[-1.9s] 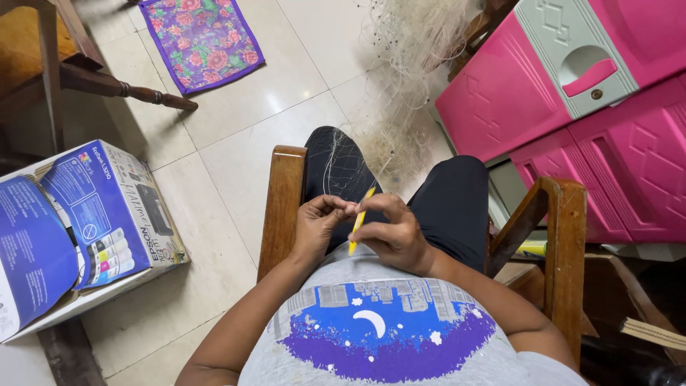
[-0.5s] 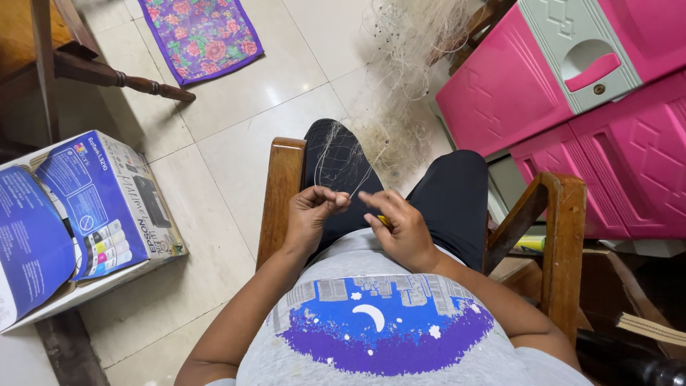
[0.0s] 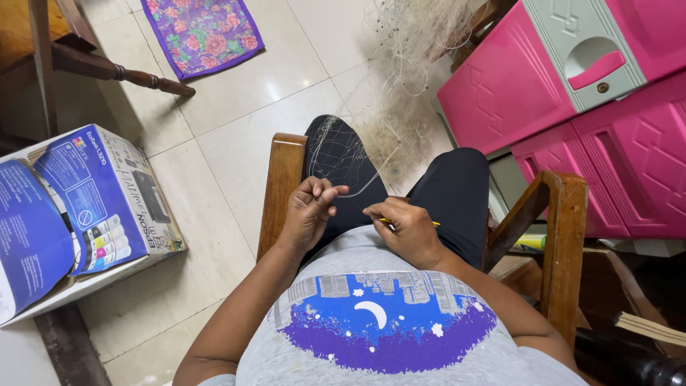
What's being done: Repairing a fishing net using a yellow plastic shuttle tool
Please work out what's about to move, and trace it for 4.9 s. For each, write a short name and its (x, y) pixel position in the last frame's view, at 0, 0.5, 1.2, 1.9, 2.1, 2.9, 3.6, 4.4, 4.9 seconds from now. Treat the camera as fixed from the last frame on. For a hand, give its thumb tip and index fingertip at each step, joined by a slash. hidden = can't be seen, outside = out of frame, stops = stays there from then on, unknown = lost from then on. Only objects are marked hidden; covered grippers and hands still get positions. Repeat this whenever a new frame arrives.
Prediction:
yellow plastic netting shuttle: (407, 223) (387, 225) (389, 224) (412, 189) (398, 173) (373, 183) (361, 195) (351, 205) (347, 236)
left hand: (332, 190)/(317, 196) (328, 196)/(311, 197) (349, 210)/(326, 215) (330, 182)/(330, 184) (329, 183)/(328, 186) (335, 188)/(335, 188) (333, 191)/(334, 191) (339, 191)/(339, 190) (327, 174)/(329, 174)
right hand: (372, 217)/(366, 213) (368, 223)/(363, 219) (364, 224)/(359, 224) (369, 190)/(372, 190) (357, 178)/(363, 175) (358, 187)/(362, 190) (371, 190)/(367, 190) (363, 197)/(361, 199) (339, 250)/(339, 250)

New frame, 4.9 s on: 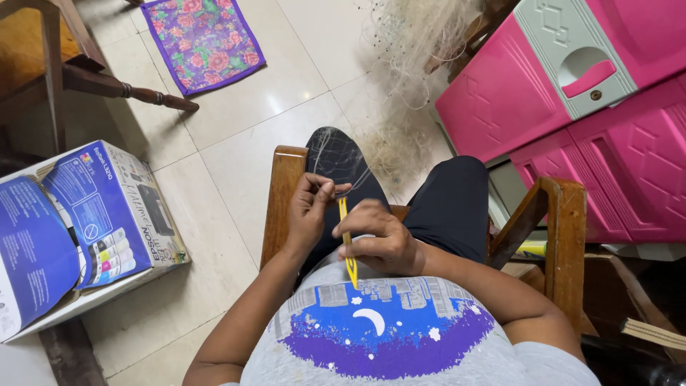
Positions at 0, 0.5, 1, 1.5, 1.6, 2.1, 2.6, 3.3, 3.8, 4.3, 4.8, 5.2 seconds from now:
yellow plastic netting shuttle: (348, 242) (423, 204) (410, 224) (380, 257) (366, 257) (367, 199) (357, 214) (400, 223) (425, 232) (412, 243) (389, 246) (381, 206)
left hand: (328, 183)/(330, 182) (325, 183)/(327, 184) (316, 183)/(319, 184) (352, 215)/(340, 210) (355, 214)/(339, 211) (346, 207)/(333, 207) (352, 209)/(341, 208) (340, 200)/(328, 205) (338, 203)/(332, 194) (335, 212)/(337, 217) (351, 212)/(331, 208) (346, 205)/(325, 205)
right hand: (341, 256)/(340, 256) (419, 186)/(420, 187) (404, 231)/(388, 211) (382, 256)/(348, 251) (369, 255)/(342, 253) (364, 199)/(359, 198) (352, 215)/(360, 209) (392, 230)/(379, 214) (404, 231)/(397, 226) (398, 239)/(400, 242) (376, 250)/(369, 251) (387, 209)/(376, 200)

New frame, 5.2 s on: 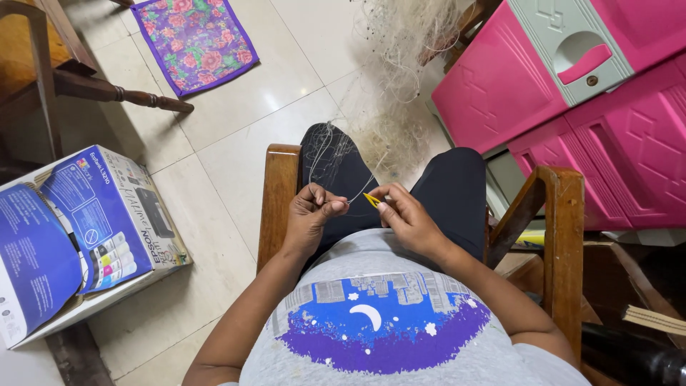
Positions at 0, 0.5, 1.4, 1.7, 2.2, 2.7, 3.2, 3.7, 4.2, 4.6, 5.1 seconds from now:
yellow plastic netting shuttle: (376, 202) (374, 196) (357, 186) (361, 191) (354, 216) (427, 184) (401, 228) (415, 228) (388, 216) (370, 208) (365, 218)
left hand: (341, 202)/(320, 203) (347, 205)/(325, 207) (352, 214)/(330, 216) (351, 214)/(327, 215) (350, 218)/(329, 218) (335, 203)/(314, 208) (330, 210)/(310, 212) (332, 210)/(322, 212) (355, 218)/(340, 213) (354, 214)/(340, 211) (359, 213)/(344, 210)
right hand: (382, 205)/(371, 196) (369, 203)/(365, 195) (354, 181)/(351, 183) (358, 185)/(355, 189) (340, 225)/(337, 226) (430, 186)/(421, 182) (381, 224)/(372, 221) (390, 224)/(381, 222) (395, 223)/(367, 209) (368, 210)/(364, 204) (364, 217)/(366, 213)

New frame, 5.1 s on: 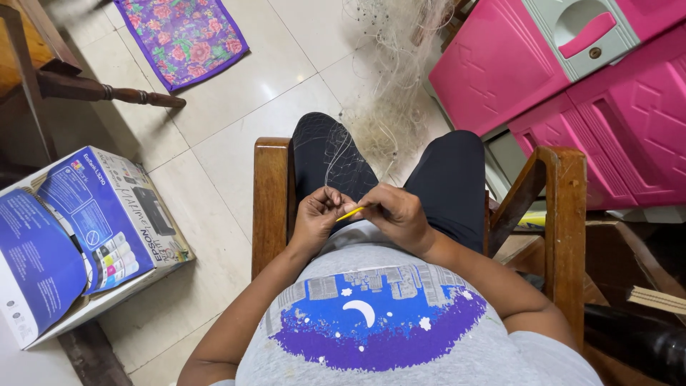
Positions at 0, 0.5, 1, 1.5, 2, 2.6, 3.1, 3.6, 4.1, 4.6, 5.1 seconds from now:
yellow plastic netting shuttle: (356, 211) (426, 201) (401, 218) (413, 210) (410, 215) (393, 240) (407, 224) (438, 192) (385, 164) (370, 182) (352, 207)
left hand: (352, 205)/(337, 203) (348, 196)/(334, 196) (344, 197)/(328, 197) (335, 192)/(318, 194) (325, 193)/(309, 194) (359, 204)/(351, 204) (334, 185)/(331, 186) (329, 181)/(327, 183) (331, 186)/(331, 186) (335, 191)/(335, 191) (343, 188)/(341, 190)
right hand: (356, 210)/(356, 206) (422, 208)/(426, 202) (375, 208)/(367, 205) (392, 200)/(383, 199) (390, 208)/(384, 207) (364, 228)/(357, 228) (416, 213)/(386, 210) (438, 197)/(425, 207) (367, 162)/(367, 172) (359, 185)/(358, 188) (337, 223)/(339, 214)

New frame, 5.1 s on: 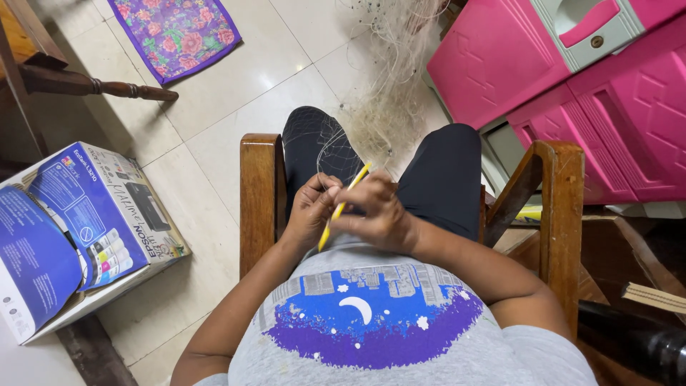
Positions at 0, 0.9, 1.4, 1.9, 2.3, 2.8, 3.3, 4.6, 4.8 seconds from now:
yellow plastic netting shuttle: (343, 206) (420, 222) (414, 245) (369, 196) (379, 189) (353, 197) (409, 189) (368, 203) (365, 194)
left hand: (337, 185)/(334, 187) (314, 177)/(314, 174) (345, 198)/(336, 187) (342, 195)/(339, 182) (341, 197)/(342, 189) (344, 196)/(343, 190) (337, 191)/(338, 184) (331, 187)/(315, 188) (337, 193)/(319, 192)
right hand: (328, 223)/(330, 214) (395, 217)/(386, 217) (388, 244)/(370, 242) (374, 197)/(356, 185) (359, 191)/(357, 190) (348, 212)/(342, 213) (398, 199)/(390, 179) (371, 184)/(364, 197) (369, 178)/(370, 186)

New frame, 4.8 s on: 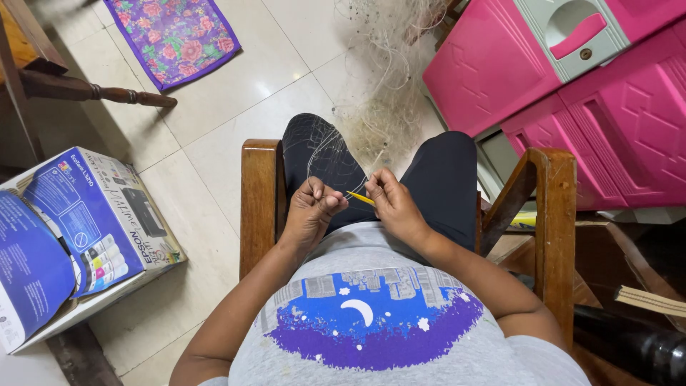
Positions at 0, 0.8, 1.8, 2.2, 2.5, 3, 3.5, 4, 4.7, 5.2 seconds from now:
yellow plastic netting shuttle: (364, 198) (360, 188) (377, 173) (355, 190) (358, 184) (356, 192) (380, 214) (459, 204) (362, 243) (365, 199)
left hand: (337, 197)/(319, 196) (339, 194)/(322, 191) (329, 192)/(319, 193) (338, 199)/(326, 198) (339, 202)/(326, 202) (340, 204)/(327, 204) (342, 207)/(329, 207) (337, 203)/(325, 206) (352, 218)/(338, 211) (342, 208)/(331, 204)
right hand: (368, 182)/(369, 190) (363, 190)/(364, 191) (384, 182)/(378, 175) (358, 187)/(355, 184) (361, 183)/(362, 180) (359, 190)/(360, 188) (387, 231)/(378, 223) (467, 189)/(466, 185) (356, 248)/(348, 237) (358, 198)/(355, 198)

